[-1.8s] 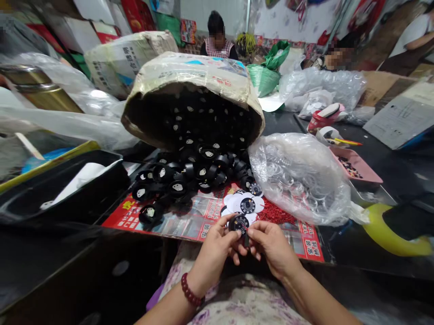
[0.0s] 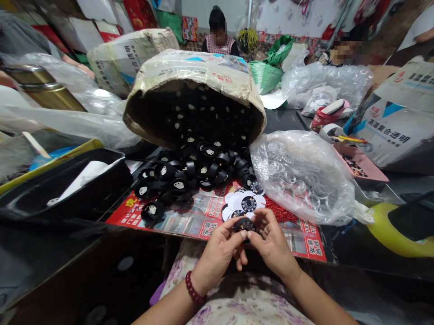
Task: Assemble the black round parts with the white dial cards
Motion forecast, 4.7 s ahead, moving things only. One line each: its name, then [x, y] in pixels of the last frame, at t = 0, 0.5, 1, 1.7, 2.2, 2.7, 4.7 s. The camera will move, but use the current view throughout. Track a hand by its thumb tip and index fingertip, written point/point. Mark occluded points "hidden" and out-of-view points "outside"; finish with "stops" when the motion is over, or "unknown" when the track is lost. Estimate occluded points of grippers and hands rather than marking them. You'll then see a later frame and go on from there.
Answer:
left hand: [249, 231]/[249, 219] [249, 226]/[250, 221] [251, 228]/[253, 223] [247, 225]/[245, 227] [233, 212]/[242, 219] [238, 214]/[242, 222] unknown
right hand: [249, 232]/[253, 216] [247, 228]/[253, 221] [252, 231]/[245, 239] [299, 187]/[296, 187] [282, 193]/[281, 199] [285, 196]/[286, 189] [247, 204]/[248, 200]

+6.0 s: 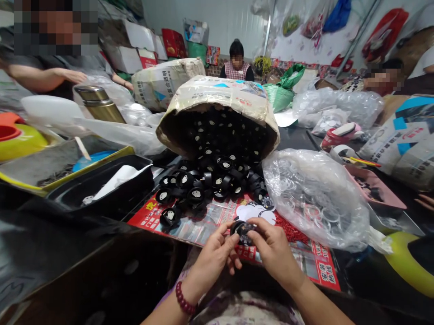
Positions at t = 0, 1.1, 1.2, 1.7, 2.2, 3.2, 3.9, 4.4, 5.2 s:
black round part: [242, 233] [246, 242] [248, 244] [250, 234] [249, 235] [248, 235] [252, 236] [253, 238] [257, 241]
round dial card: [247, 232] [251, 235] [252, 234] [251, 233] [246, 233] [249, 233] [252, 234] [254, 237] hidden
left hand: [241, 232]/[241, 224] [248, 247]/[246, 247] [251, 250]/[249, 250] [252, 231]/[252, 229] [245, 233]/[252, 242] [250, 233]/[249, 231] [258, 238]/[256, 229] [257, 238]/[256, 231] [257, 238]/[259, 241]
right hand: [251, 231]/[247, 229] [249, 244]/[251, 247] [251, 245]/[253, 247] [292, 248]/[288, 252] [257, 253]/[256, 252] [264, 241]/[262, 248] [259, 240]/[258, 241] [255, 241]/[263, 234] [266, 240]/[261, 247]

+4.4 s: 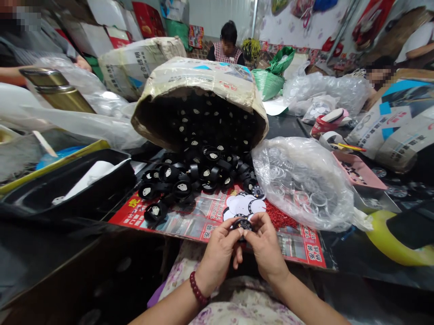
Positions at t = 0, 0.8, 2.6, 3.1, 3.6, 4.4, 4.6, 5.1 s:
round dial card: hidden hidden hidden hidden [256, 208] [260, 200] stops
left hand: [245, 227]/[246, 220] [246, 227]/[249, 230] [245, 235]/[246, 222] unknown
right hand: [244, 229]/[252, 222] [255, 228]/[250, 235] [247, 234]/[243, 219] [263, 222]/[259, 214] [261, 204]/[259, 204] [268, 195]/[266, 201] stops

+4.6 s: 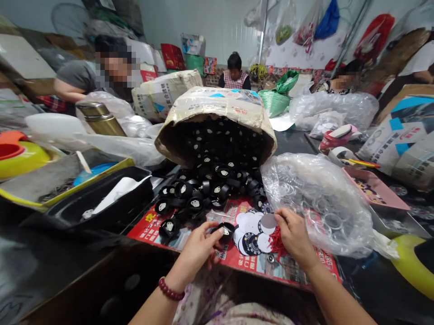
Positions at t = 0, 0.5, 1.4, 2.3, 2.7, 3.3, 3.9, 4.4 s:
black round part: [224, 233] [227, 236] [247, 253] [248, 244] [247, 239] [246, 241] [253, 244] [253, 244]
round dial card: [269, 220] [270, 219] [250, 255] [249, 244] [247, 238] [244, 240] [254, 242] [253, 242]
left hand: [225, 228]/[220, 222] [226, 229]/[224, 232] [252, 257]/[253, 248] [250, 244]/[249, 239] [246, 235]/[246, 239] [244, 238]/[256, 242] [258, 249]/[255, 234] [257, 247]/[257, 237]
right hand: [275, 215]/[274, 222] [277, 215]/[274, 219] [254, 247]/[250, 249] [298, 246]/[294, 250] [298, 240]/[294, 246] [260, 251]/[260, 236] [261, 247]/[257, 252] [259, 249]/[260, 243]

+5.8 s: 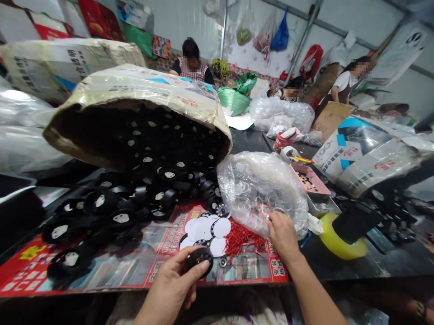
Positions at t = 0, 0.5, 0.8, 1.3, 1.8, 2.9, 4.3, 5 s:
black round part: [199, 262] [205, 260] [207, 265] [202, 275] [201, 272] hidden hidden hidden
black round part: hidden hidden hidden hidden hidden hidden [187, 254] [192, 263]
clear plastic cover: hidden [237, 271] [226, 272] [202, 275] [203, 269] hidden hidden hidden
right hand: [271, 217]/[270, 221] [240, 269]/[236, 267] [210, 273]/[203, 260] [214, 272]/[208, 251] [209, 277]/[203, 265] [220, 277]/[215, 281] [198, 254]/[194, 243] [203, 256]/[196, 259]

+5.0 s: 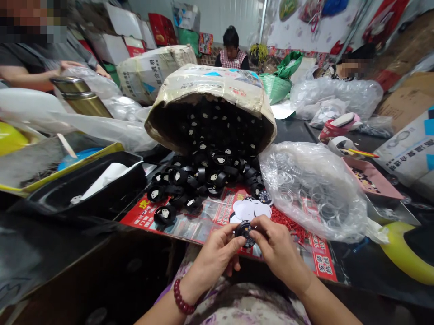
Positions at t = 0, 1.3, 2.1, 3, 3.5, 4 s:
black round part: [245, 234] [256, 249] [247, 228] [236, 222] [247, 229] [249, 229]
round dial card: [246, 234] [259, 250] [247, 228] [236, 221] [248, 227] [249, 227]
left hand: [248, 236]/[248, 230] [259, 250]/[257, 244] [247, 225]/[251, 225] [237, 221]/[241, 224] [253, 234]/[251, 221] [253, 232]/[253, 223]
right hand: [254, 230]/[249, 231] [263, 264]/[257, 240] [276, 229]/[273, 226] [253, 240]/[253, 243] [255, 233]/[250, 239] [254, 233]/[258, 223]

